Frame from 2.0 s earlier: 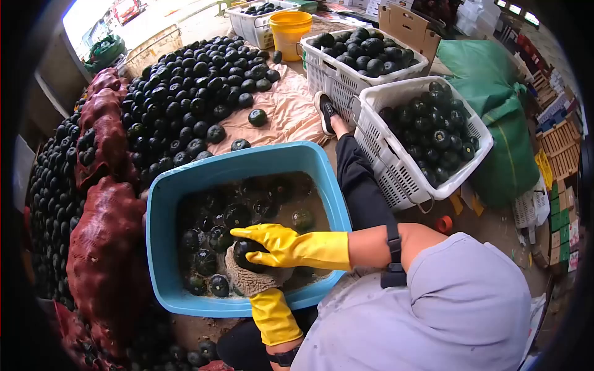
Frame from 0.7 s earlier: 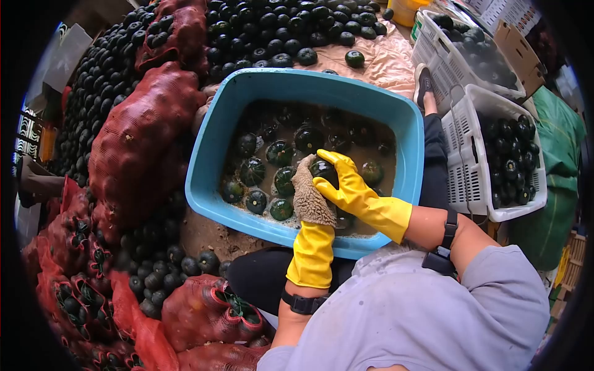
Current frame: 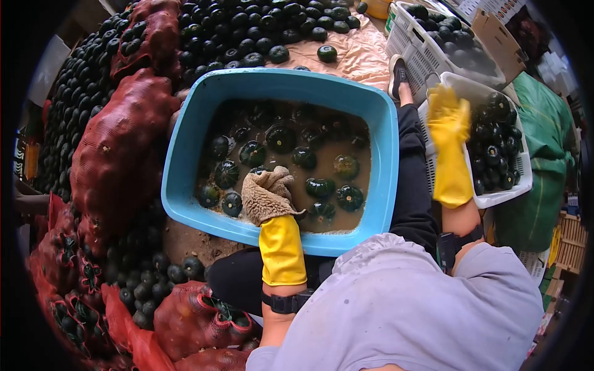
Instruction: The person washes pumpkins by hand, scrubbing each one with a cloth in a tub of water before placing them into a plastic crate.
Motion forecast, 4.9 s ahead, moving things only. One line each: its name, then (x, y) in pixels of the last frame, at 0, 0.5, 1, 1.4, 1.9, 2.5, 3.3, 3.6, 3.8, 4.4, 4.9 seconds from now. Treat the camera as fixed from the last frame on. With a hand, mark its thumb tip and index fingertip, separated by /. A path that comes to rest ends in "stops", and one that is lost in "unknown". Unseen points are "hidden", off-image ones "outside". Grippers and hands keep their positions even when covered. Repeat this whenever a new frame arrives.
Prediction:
beige scrubbing cloth: (266, 194) (274, 192) (290, 190) (281, 185) (282, 183) (279, 184) (270, 191) (286, 194) (278, 189) stops
dark green pumpkin: (346, 167) (325, 175) (304, 156) (301, 176) (297, 159) (303, 179) (303, 186) (293, 162) (301, 182) (307, 187) (315, 191)
left hand: (256, 175)/(271, 170) (266, 171)/(275, 168) (302, 163)/(302, 158) (298, 165)/(293, 158) (294, 163)/(290, 158) (293, 171)/(286, 162) (293, 172)/(282, 160) (296, 165)/(279, 156) (288, 164)/(284, 165) (296, 168)/(291, 170) (303, 178)/(295, 178)
right hand: (413, 92)/(406, 86) (317, 158)/(314, 161) (291, 157)/(297, 144) (288, 171)/(284, 155) (293, 159)/(287, 136) (292, 192)/(281, 161) (294, 190)/(287, 162) (289, 167)/(295, 139) (299, 172)/(292, 160) (309, 162)/(294, 171) (318, 162)/(299, 181)

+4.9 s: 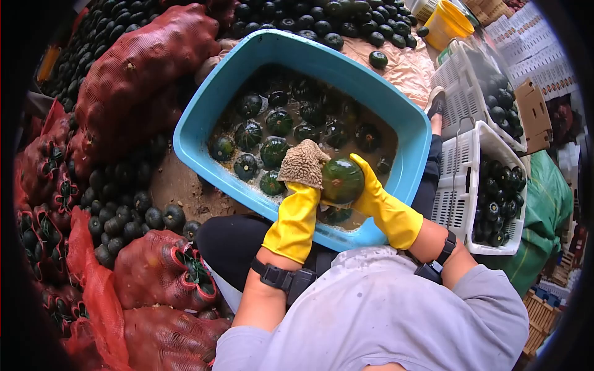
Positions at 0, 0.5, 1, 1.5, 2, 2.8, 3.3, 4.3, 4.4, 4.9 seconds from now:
beige scrubbing cloth: (303, 164) (302, 160) (295, 162) (336, 169) (357, 143) (313, 138) (329, 159) (309, 171) (301, 166) (324, 176)
dark green pumpkin: (341, 180) (336, 161) (378, 136) (510, 225) hidden hidden hidden hidden hidden hidden
dark green pumpkin: hidden hidden hidden hidden hidden hidden hidden hidden (359, 196) (337, 128)
left hand: (330, 164)/(321, 161) (320, 148)/(317, 145) (295, 140)/(302, 138) (363, 167)/(360, 162) (378, 153)/(388, 147) (355, 170)/(351, 149) (361, 171)/(347, 148) (331, 176)/(334, 148) (331, 165)/(327, 142) (355, 168)/(330, 131)
right hand: (355, 154)/(328, 165) (328, 171)/(337, 148) (392, 120)/(376, 123) (518, 227)/(515, 220) (507, 172)/(503, 160) (313, 120)/(297, 117) (355, 174)/(348, 156) (352, 208)/(346, 191) (345, 186)/(340, 177) (322, 137)/(333, 116)

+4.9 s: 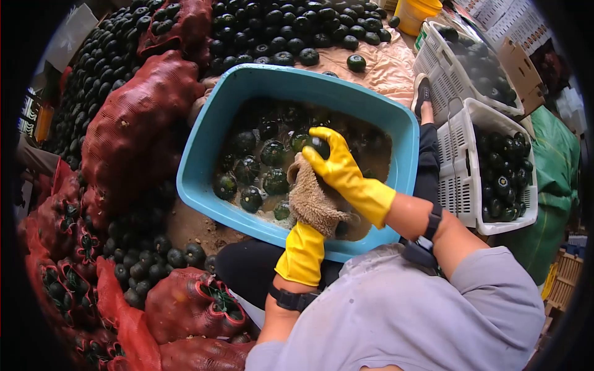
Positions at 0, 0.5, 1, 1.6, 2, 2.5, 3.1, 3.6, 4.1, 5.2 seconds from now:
beige scrubbing cloth: (315, 197) (301, 188) (292, 194) (291, 197) (301, 196) (296, 193) (299, 191) (292, 188) (296, 190) (294, 197)
dark green pumpkin: (317, 149) (322, 172) (318, 186) (314, 180) (323, 188) hidden hidden hidden hidden hidden
dark green pumpkin: hidden hidden hidden hidden hidden hidden (354, 157) (310, 197) (313, 180) (319, 175)
left hand: (343, 183)/(312, 154) (344, 201)/(310, 149) (333, 192)/(306, 163) (333, 192)/(299, 163) (331, 183)/(315, 165) (292, 167)/(306, 166) (307, 167)/(306, 164) (326, 182)/(312, 159) (332, 183)/(310, 156) (337, 195)/(312, 163)
right hand: (305, 160)/(312, 138) (313, 169)/(307, 152) (319, 200)/(309, 163) (320, 176)/(314, 160) (317, 191)/(320, 170) (352, 95)/(347, 90) (348, 174)/(342, 151) (305, 196)/(304, 170) (306, 181)/(302, 158) (318, 186)/(324, 152)

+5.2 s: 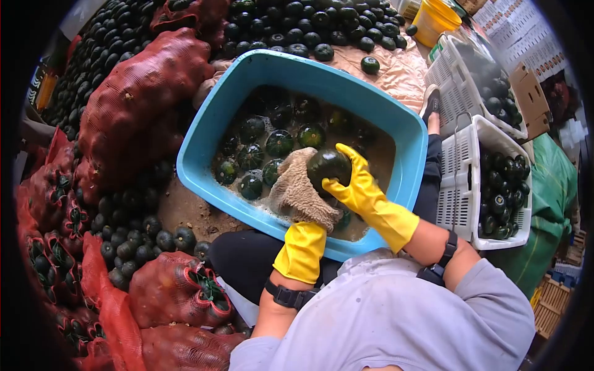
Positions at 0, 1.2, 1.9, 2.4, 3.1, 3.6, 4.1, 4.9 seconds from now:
beige scrubbing cloth: (301, 190) (286, 189) (290, 186) (318, 189) (297, 183) (302, 188) (309, 190) (293, 184)
dark green pumpkin: hidden hidden (355, 222) (328, 143) (327, 185) (335, 188) (335, 175) hidden
left hand: (345, 193)/(324, 157) (271, 162)/(283, 169) (284, 156)/(284, 169) (354, 186)/(325, 145) (339, 184)/(324, 159) (350, 192)/(329, 161) (341, 183)/(328, 168) (287, 153)/(299, 159)
right hand: (327, 182)/(336, 148) (351, 99)/(338, 90) (349, 214)/(343, 204) (315, 156)/(330, 130) (318, 186)/(319, 161) (338, 185)/(329, 160) (331, 182)/(337, 154) (358, 208)/(342, 188)

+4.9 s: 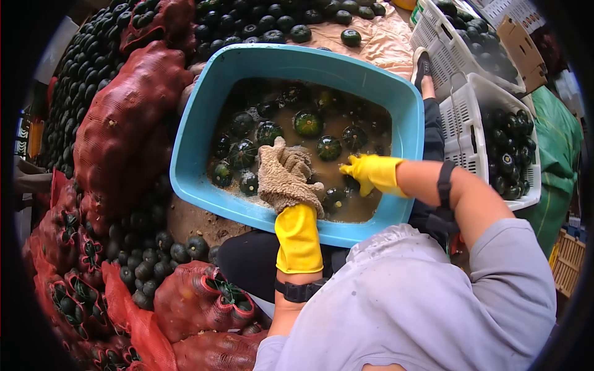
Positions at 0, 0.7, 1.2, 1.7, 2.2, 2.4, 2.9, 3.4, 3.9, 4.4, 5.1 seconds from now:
beige scrubbing cloth: (287, 177) (318, 175) (299, 177) (299, 184) (301, 180) (296, 183) (306, 179) (284, 181) (288, 176) (299, 163) (298, 179)
dark green pumpkin: (355, 178) (327, 134) (328, 165) (316, 159) (326, 169) (317, 164) (331, 161) hidden hidden hidden hidden
dark green pumpkin: hidden hidden hidden hidden hidden hidden hidden hidden hidden (313, 185) (316, 167)
left hand: (275, 146)/(288, 150) (358, 174)/(315, 136) (342, 181)/(312, 144) (342, 179)/(309, 146) (344, 185)/(313, 151) (340, 176)/(305, 149) (344, 186)/(323, 148) (276, 150)/(298, 150) (275, 149)/(293, 147) (345, 161)/(321, 132) (326, 159)/(314, 147)
right hand: (361, 188)/(342, 169) (313, 139)/(316, 121) (322, 147)/(312, 140) (320, 161)/(316, 129) (326, 181)/(318, 145) (329, 158)/(313, 149) (324, 171)/(333, 145) (318, 25)/(311, 14) (322, 175)/(311, 159) (306, 185)/(303, 156) (316, 147)/(305, 138)

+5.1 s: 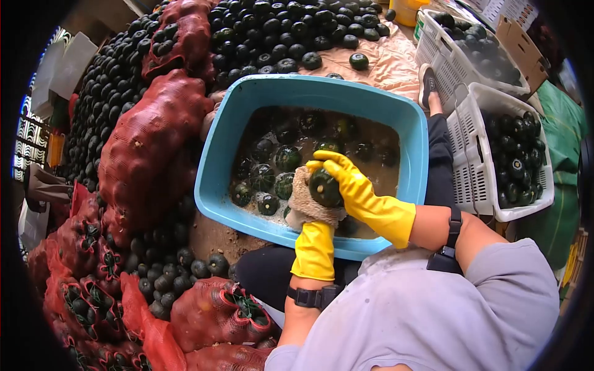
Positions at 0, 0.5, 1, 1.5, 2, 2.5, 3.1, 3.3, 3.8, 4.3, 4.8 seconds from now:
beige scrubbing cloth: (311, 198) (307, 197) (317, 193) (317, 194) (317, 193) (309, 200) (307, 197) (309, 197) (312, 193) (310, 194) (326, 192)
dark green pumpkin: (327, 186) (324, 183) (331, 164) (332, 171) (335, 171) (330, 192) (331, 191) (354, 177) hidden hidden hidden
dark green pumpkin: hidden hidden hidden hidden hidden hidden hidden hidden hidden (331, 189) (341, 154)
left hand: (336, 179)/(325, 168) (343, 190)/(317, 169) (343, 197)/(324, 169) (353, 195)/(326, 157) (346, 202)/(324, 158) (348, 199)/(329, 170) (334, 182)/(319, 168) (329, 184)/(323, 173) (297, 170)/(315, 164) (328, 176)/(322, 169) (338, 163)/(344, 151)
right hand: (325, 167)/(316, 160) (319, 186)/(319, 165) (333, 156)/(327, 150) (333, 162)/(329, 151) (338, 159)/(334, 152) (324, 191)/(318, 173) (334, 177)/(322, 179) (366, 149)/(335, 179) (402, 129)/(392, 118) (326, 191)/(322, 179) (321, 170)/(322, 153)

